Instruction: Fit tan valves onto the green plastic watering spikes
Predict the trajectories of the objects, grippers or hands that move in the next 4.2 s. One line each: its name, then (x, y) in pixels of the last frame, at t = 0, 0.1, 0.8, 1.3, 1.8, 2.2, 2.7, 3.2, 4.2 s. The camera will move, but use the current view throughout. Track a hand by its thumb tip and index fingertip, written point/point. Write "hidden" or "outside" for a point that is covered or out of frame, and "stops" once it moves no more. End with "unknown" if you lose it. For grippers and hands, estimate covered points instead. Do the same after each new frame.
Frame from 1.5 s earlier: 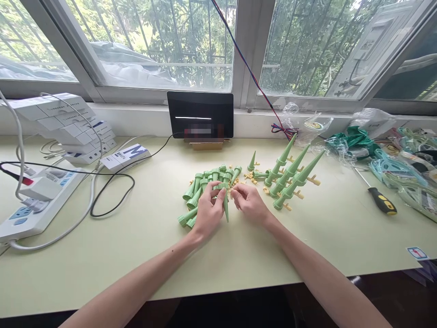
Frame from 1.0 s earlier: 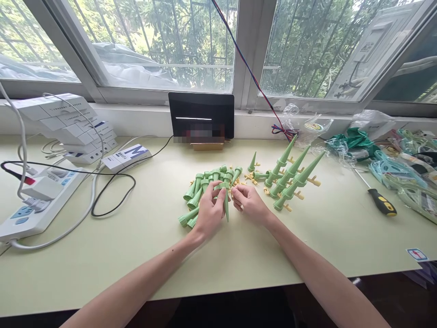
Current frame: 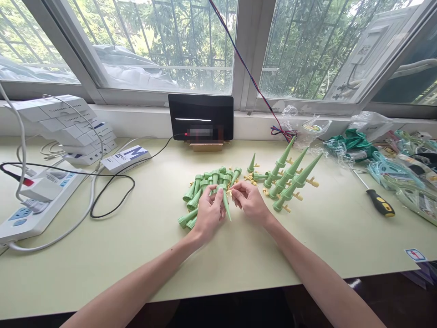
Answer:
left hand: (225, 187)/(221, 189) (226, 189)/(222, 190) (228, 191)/(224, 190) (231, 195)/(227, 192) (230, 194)/(228, 191) (225, 187)/(222, 187) (225, 188)/(222, 187) (228, 190)/(224, 188) (225, 186)/(221, 188)
right hand: (231, 189)/(232, 194) (231, 190)/(232, 195) (233, 189)/(236, 199) (235, 187)/(239, 200) (234, 187)/(242, 202) (231, 188)/(227, 190) (231, 190)/(232, 199) (231, 189)/(234, 203) (227, 194)/(230, 194)

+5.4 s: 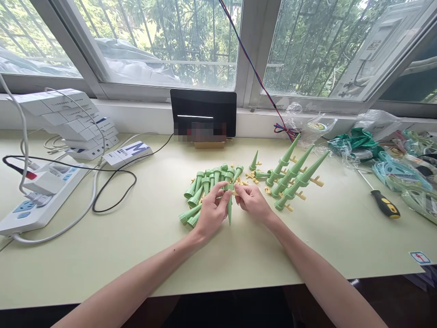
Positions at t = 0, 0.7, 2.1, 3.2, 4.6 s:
left hand: (233, 191)/(231, 186) (228, 184)/(225, 187) (231, 187)/(229, 184) (232, 186)/(233, 196) (239, 197)/(231, 193)
right hand: (234, 184)/(240, 204) (231, 190)/(231, 188) (233, 185)/(238, 201) (234, 182)/(242, 202) (245, 178)/(245, 186)

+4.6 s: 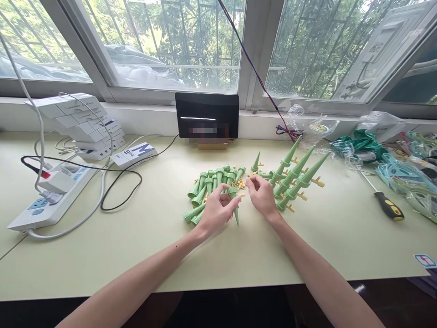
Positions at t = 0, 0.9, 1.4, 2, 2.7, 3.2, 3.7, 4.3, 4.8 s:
green plastic watering spike: (235, 206) (238, 219) stops
tan plastic valve: (241, 195) (244, 211) stops
small tan valve knob: hidden (244, 185) (243, 184) (244, 185) (242, 188) (238, 192) (237, 194) (242, 188) (244, 185)
left hand: (242, 196)/(233, 193) (242, 203)/(240, 206) (239, 197)/(238, 202) (238, 195)/(237, 204) (239, 195)/(236, 196) (237, 193)/(235, 200) (237, 193)/(233, 203) (238, 195)/(238, 199) (241, 203)/(239, 203)
right hand: (247, 179)/(248, 186) (246, 184)/(242, 183) (244, 185)/(241, 186) (246, 185)/(244, 188) (246, 189)/(244, 196) (241, 194)/(237, 196) (239, 195)/(235, 200) (245, 191)/(242, 194) (247, 186)/(244, 189)

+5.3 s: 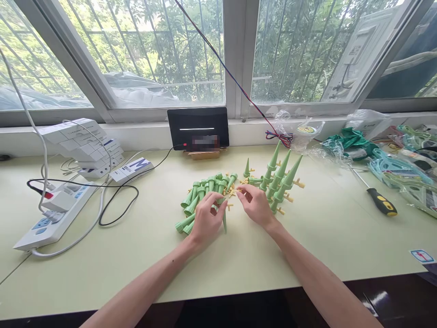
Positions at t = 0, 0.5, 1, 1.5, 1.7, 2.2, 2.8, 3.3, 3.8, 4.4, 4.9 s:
tan plastic valve: (229, 206) (224, 199) (226, 199) stops
small tan valve knob: (236, 191) (233, 193) (231, 197) stops
left hand: (226, 202)/(226, 202) (220, 195)/(217, 196) (222, 197)/(219, 196) (224, 198)/(221, 197) (224, 199)/(221, 198) (224, 199)/(221, 197) (228, 203)/(223, 194) stops
right hand: (238, 192)/(236, 192) (235, 195)/(232, 195) (232, 199)/(229, 199) (230, 201)/(229, 201) (229, 201)/(229, 202) (230, 201)/(229, 201) (231, 198)/(231, 203) (232, 196)/(235, 207) (231, 198)/(236, 209) (231, 199)/(233, 205) (230, 200)/(230, 201)

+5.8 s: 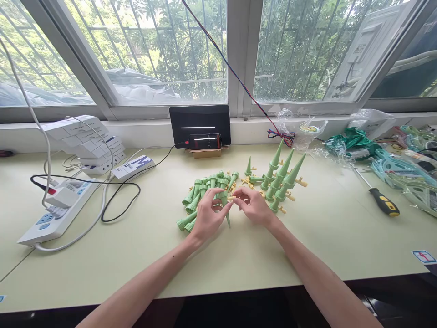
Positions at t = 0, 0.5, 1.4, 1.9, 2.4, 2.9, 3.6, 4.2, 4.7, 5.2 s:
right hand: (232, 198)/(232, 199) (234, 196)/(239, 207) (234, 199)/(235, 205) (232, 198)/(234, 203) (233, 199)/(235, 205) (235, 197)/(245, 208) (235, 197)/(243, 209) stops

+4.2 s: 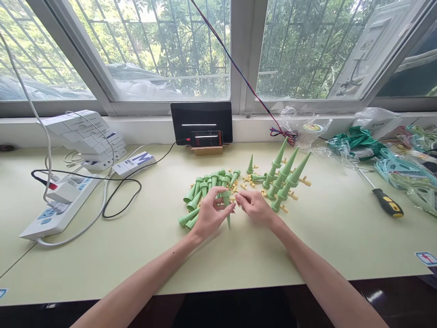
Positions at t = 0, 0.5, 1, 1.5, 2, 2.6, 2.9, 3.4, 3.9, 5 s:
green plastic watering spike: (227, 207) (227, 207) (227, 207) (224, 206) (226, 205) (226, 208) (227, 208) (227, 209) (229, 205) (235, 212)
left hand: (236, 204)/(230, 193) (236, 204)/(230, 193) (236, 204)/(229, 192) (231, 193)/(229, 192) (236, 201)/(231, 191) (238, 204)/(230, 191) (238, 204)/(230, 191) (237, 204)/(232, 191) (231, 196)/(230, 190) (231, 203)/(233, 201)
right hand: (236, 195)/(244, 207) (235, 194)/(245, 208) (235, 192)/(243, 207) (233, 197)/(235, 203) (235, 195)/(238, 204) (235, 196)/(241, 207) (236, 195)/(244, 207) (235, 194)/(243, 208) (235, 192)/(243, 207) (239, 197)/(240, 205)

